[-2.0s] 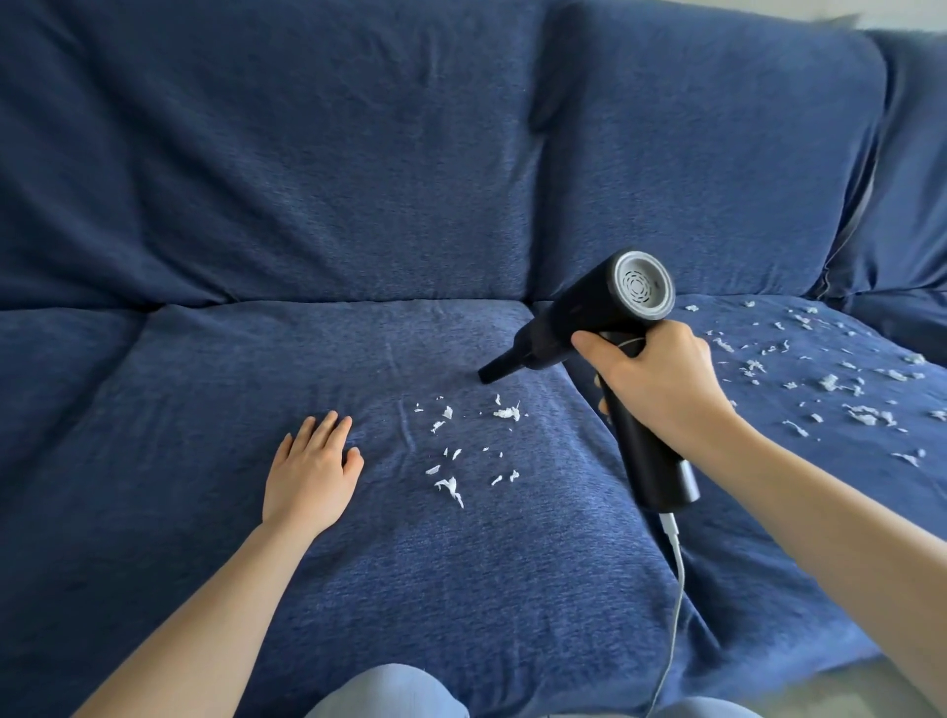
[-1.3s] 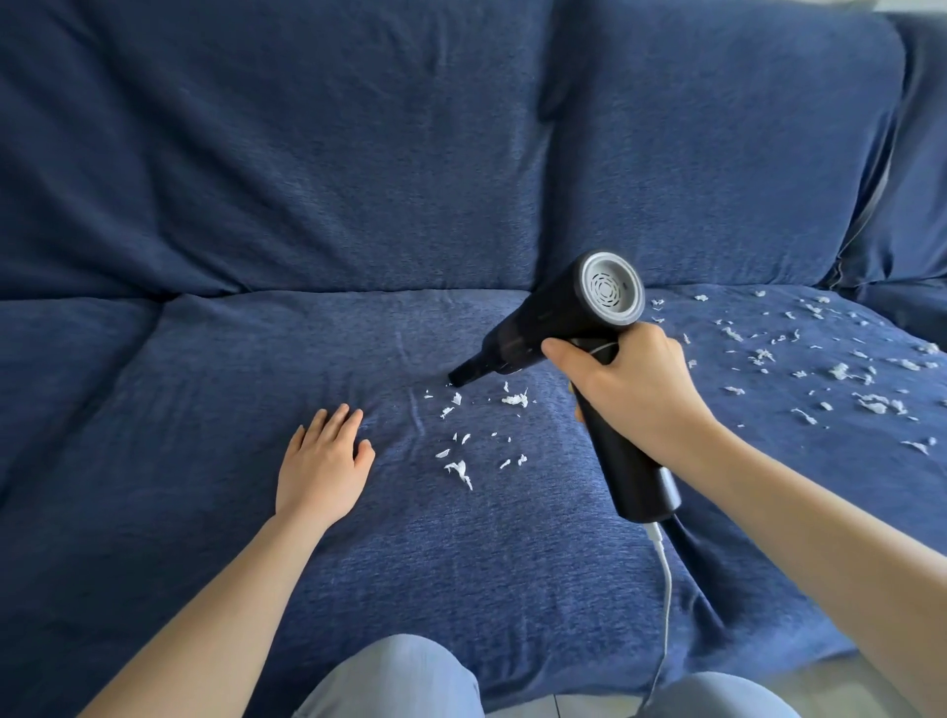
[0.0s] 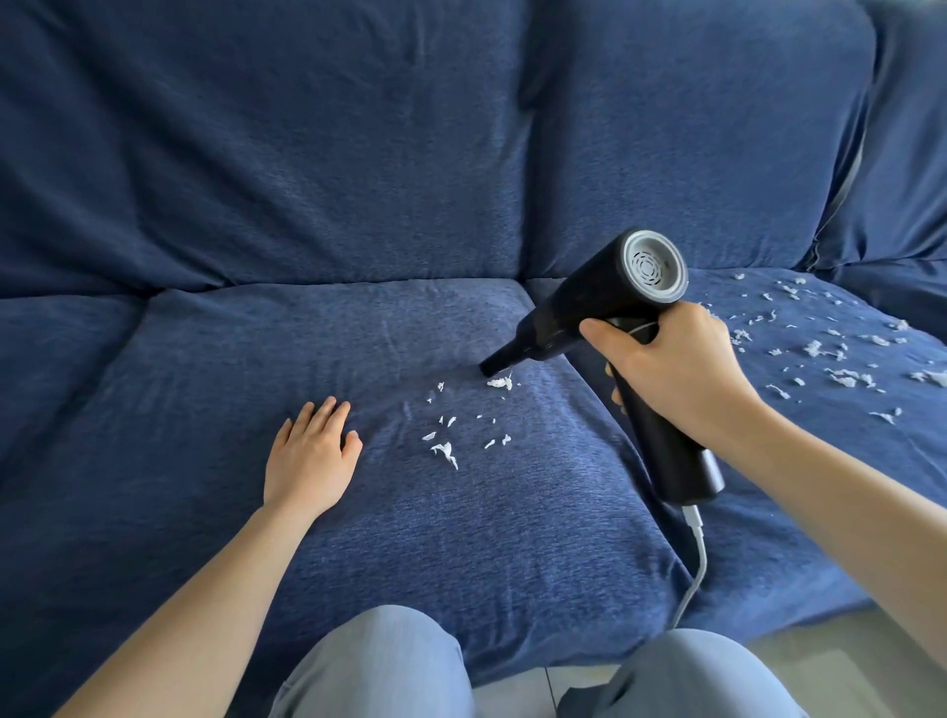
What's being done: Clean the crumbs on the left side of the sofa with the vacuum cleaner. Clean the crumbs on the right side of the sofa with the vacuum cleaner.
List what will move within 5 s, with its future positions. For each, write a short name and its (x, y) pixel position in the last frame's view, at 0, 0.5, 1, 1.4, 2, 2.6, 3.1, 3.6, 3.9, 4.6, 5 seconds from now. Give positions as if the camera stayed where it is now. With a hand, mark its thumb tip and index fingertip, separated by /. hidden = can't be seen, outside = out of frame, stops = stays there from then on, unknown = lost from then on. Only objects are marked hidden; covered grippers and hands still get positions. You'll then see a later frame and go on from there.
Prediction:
black handheld vacuum cleaner: (616, 308) (580, 321) (614, 326) (669, 327) (641, 344) (594, 358) (609, 383) (687, 378) (724, 409) (669, 387) (732, 366)
left hand: (350, 430)/(342, 400) (350, 437)/(341, 406) (351, 440)/(343, 410) (348, 440)/(341, 411) (349, 442)/(341, 411) (347, 445)/(340, 415) (348, 446)/(340, 415) (348, 448)/(340, 417) (346, 447)/(340, 416) (347, 445)/(342, 419) (381, 435)/(368, 411)
right hand: (588, 314)/(618, 368) (553, 333)/(587, 388) (587, 338)/(623, 387) (637, 336)/(668, 392) (608, 356)/(641, 413) (562, 373)/(601, 427) (576, 399)/(620, 454) (649, 392)/(689, 453) (678, 424)/(724, 498) (634, 413)/(674, 461) (696, 390)/(733, 438)

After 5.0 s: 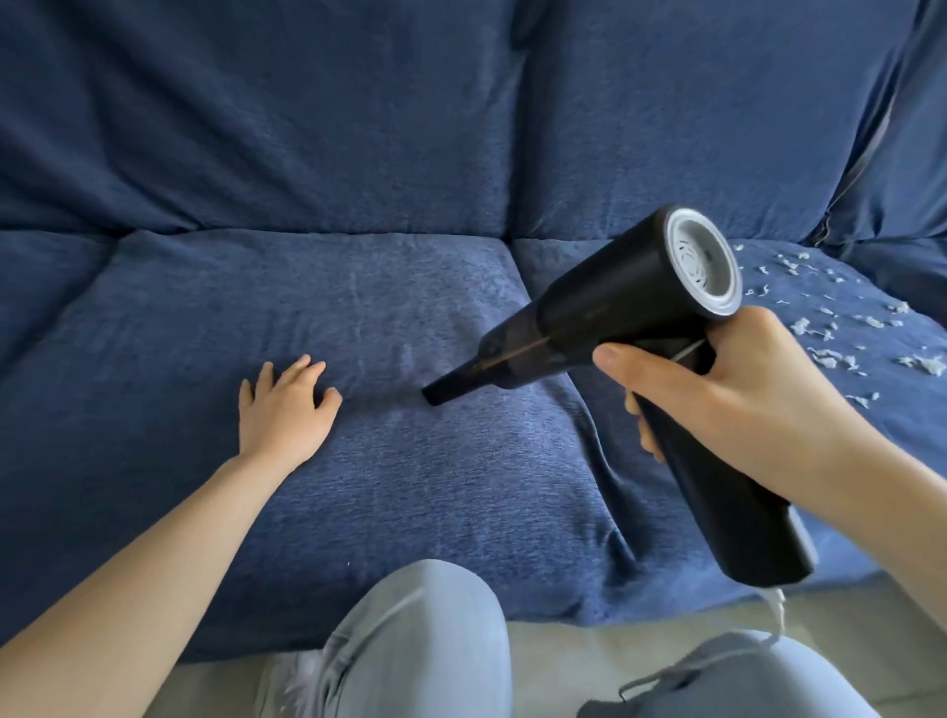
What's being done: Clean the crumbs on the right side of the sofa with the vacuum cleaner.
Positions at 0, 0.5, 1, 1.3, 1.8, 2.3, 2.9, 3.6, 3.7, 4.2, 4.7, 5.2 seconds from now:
black handheld vacuum cleaner: (645, 326) (778, 338) (815, 276) (787, 245) (825, 230) (794, 210) (782, 197) (814, 203) (828, 206) (876, 228) (928, 251) outside
left hand: (330, 387)/(321, 363) (418, 390)/(409, 362) (503, 363)/(495, 338) (533, 348)/(526, 328) (571, 347)/(555, 327) (627, 325)/(616, 305) (625, 315)/(617, 299) (620, 323)/(613, 304) (621, 326)/(611, 307) (629, 343)/(614, 321) (643, 362)/(622, 336) (645, 361)/(625, 337)
right hand: (603, 349)/(642, 404) (733, 356)/(765, 415) (783, 280)/(800, 336) (761, 249)/(777, 290) (804, 230)/(816, 273) (774, 213)/(793, 250) (761, 200)/(777, 230) (801, 209)/(811, 245) (807, 213)/(830, 246) (861, 235)/(868, 272) (909, 260)/(928, 294) (944, 273)/outside

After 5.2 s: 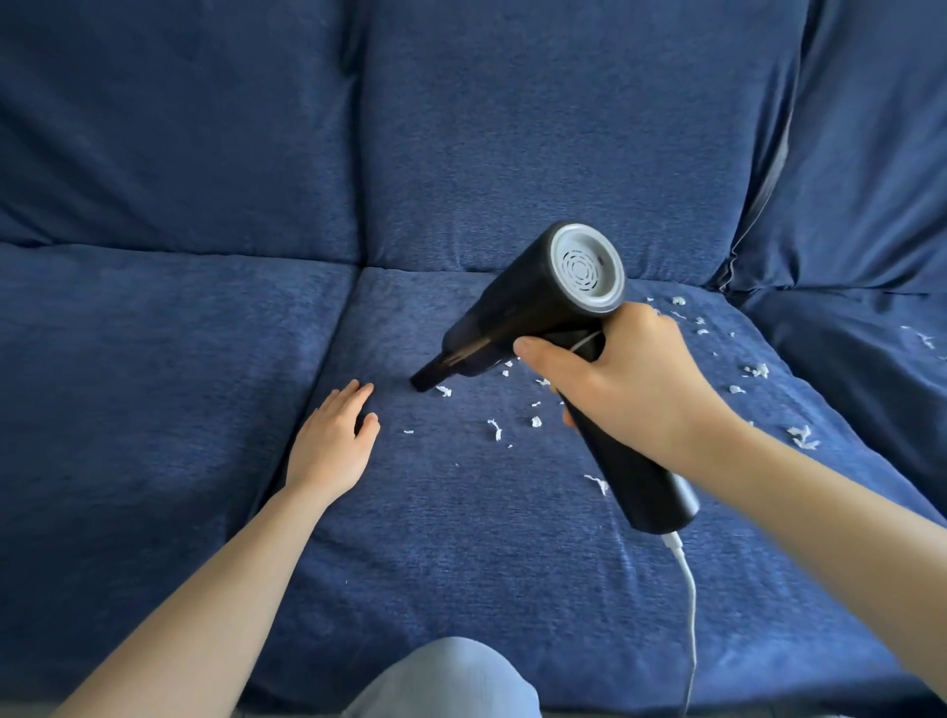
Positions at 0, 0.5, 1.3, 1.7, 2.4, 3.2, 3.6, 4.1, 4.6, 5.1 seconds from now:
black handheld vacuum cleaner: (552, 321) (581, 355) (725, 405) (828, 388) (655, 332) (614, 280) (648, 267) (617, 243) (644, 246) (644, 269)
left hand: (370, 410)/(367, 380) (368, 416)/(365, 384) (430, 427)/(418, 394) (443, 423)/(429, 389) (452, 420)/(443, 390) (452, 416)/(444, 383) (459, 393)/(450, 363) stops
right hand: (524, 333)/(570, 378) (550, 377)/(598, 430) (688, 437)/(734, 494) (782, 405)/(832, 471) (625, 339)/(670, 389) (588, 284)/(627, 325) (623, 270)/(650, 318) (595, 247)/(625, 277) (622, 248)/(643, 290) (621, 272)/(645, 325)

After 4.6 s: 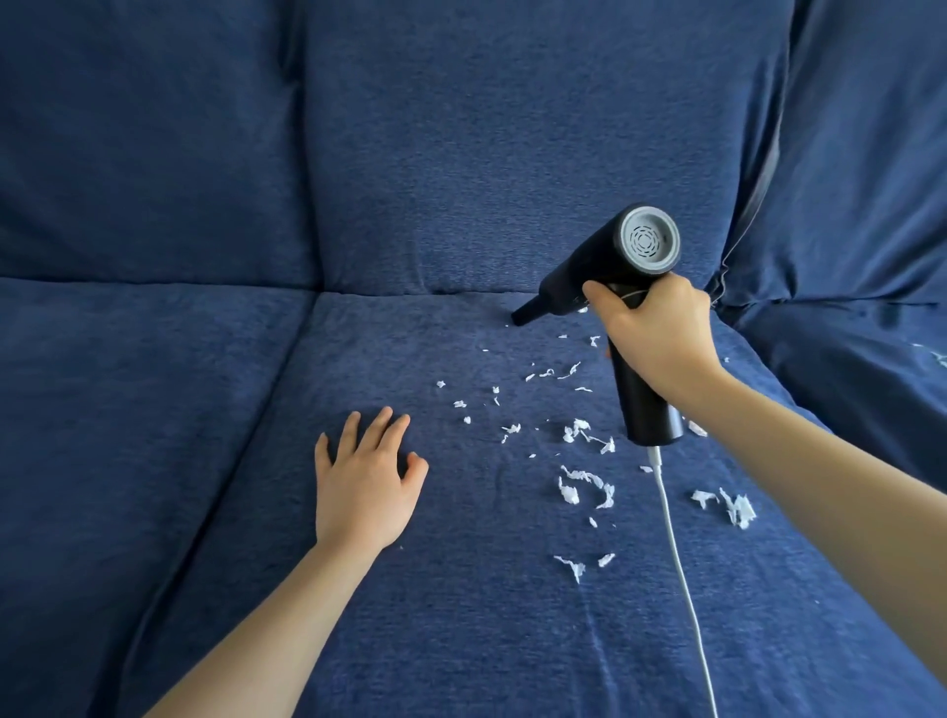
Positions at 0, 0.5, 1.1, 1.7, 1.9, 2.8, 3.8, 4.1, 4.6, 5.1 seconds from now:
black handheld vacuum cleaner: (617, 275) (614, 308) (613, 335) (723, 332) (710, 350) (738, 407) (814, 425) (861, 409) outside outside
left hand: (408, 451)/(400, 415) (408, 451)/(400, 415) (408, 454)/(400, 418) (407, 455)/(400, 419) (406, 455)/(400, 420) (421, 489)/(406, 445) (413, 497)/(409, 460) (412, 496)/(408, 461) (472, 504)/(438, 462) (477, 521)/(448, 478)
right hand: (591, 278)/(619, 327) (586, 314)/(619, 375) (578, 347)/(618, 408) (685, 334)/(727, 384) (670, 351)/(720, 410) (693, 413)/(753, 483) (775, 442)/(801, 500) (822, 418)/(869, 486) (902, 464)/(933, 530) outside

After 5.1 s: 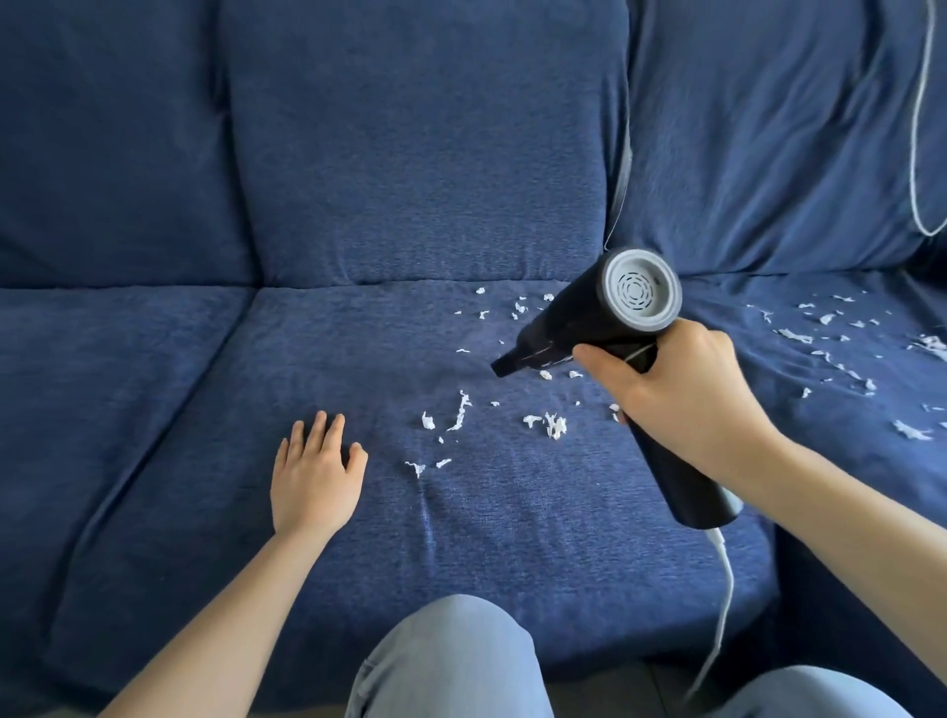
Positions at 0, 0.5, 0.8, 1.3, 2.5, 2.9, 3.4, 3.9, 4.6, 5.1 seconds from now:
black handheld vacuum cleaner: (610, 333) (577, 362) (617, 359) (617, 383) (627, 396) (598, 319) (560, 267) (547, 241) (579, 245) (618, 248)
left hand: (352, 444)/(335, 416) (351, 457)/(336, 428) (348, 462)/(334, 434) (346, 472)/(333, 443) (351, 471)/(341, 438) (391, 418)/(384, 390) (379, 382)/(375, 361) (376, 388)/(372, 366) (424, 379)/(397, 359) (418, 381)/(397, 361)
right hand: (577, 341)/(625, 373) (543, 378)/(586, 427) (584, 373)/(633, 418) (584, 398)/(634, 462) (592, 415)/(644, 473) (572, 327)/(611, 374) (539, 270)/(568, 309) (528, 243)/(552, 277) (557, 250)/(581, 292) (597, 251)/(627, 289)

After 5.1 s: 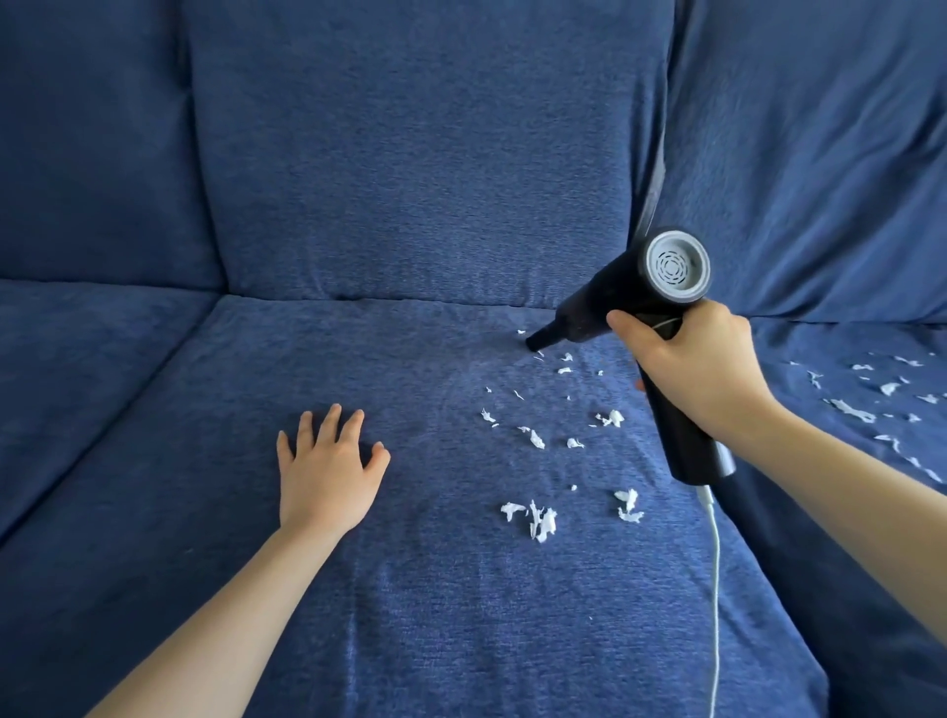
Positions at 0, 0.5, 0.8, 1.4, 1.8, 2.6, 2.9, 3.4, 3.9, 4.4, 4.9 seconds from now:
black handheld vacuum cleaner: (642, 302) (646, 296) (683, 305) (658, 321) (745, 339) (628, 367) (672, 384) (694, 406) (787, 395) (791, 426) (797, 457)
left hand: (376, 440)/(355, 407) (373, 442)/(354, 413) (372, 442)/(353, 413) (364, 447)/(353, 419) (365, 448)/(353, 420) (357, 455)/(349, 425) (356, 460)/(348, 430) (351, 470)/(345, 438) (352, 471)/(346, 438) (365, 480)/(353, 443) (363, 490)/(354, 452)
right hand: (613, 305)/(651, 357) (618, 295)/(644, 339) (653, 305)/(694, 357) (630, 323)/(663, 375) (711, 338)/(752, 397) (592, 375)/(639, 427) (635, 389)/(686, 454) (655, 415)/(716, 463) (744, 396)/(798, 458) (747, 429)/(808, 506) (747, 462)/(815, 551)

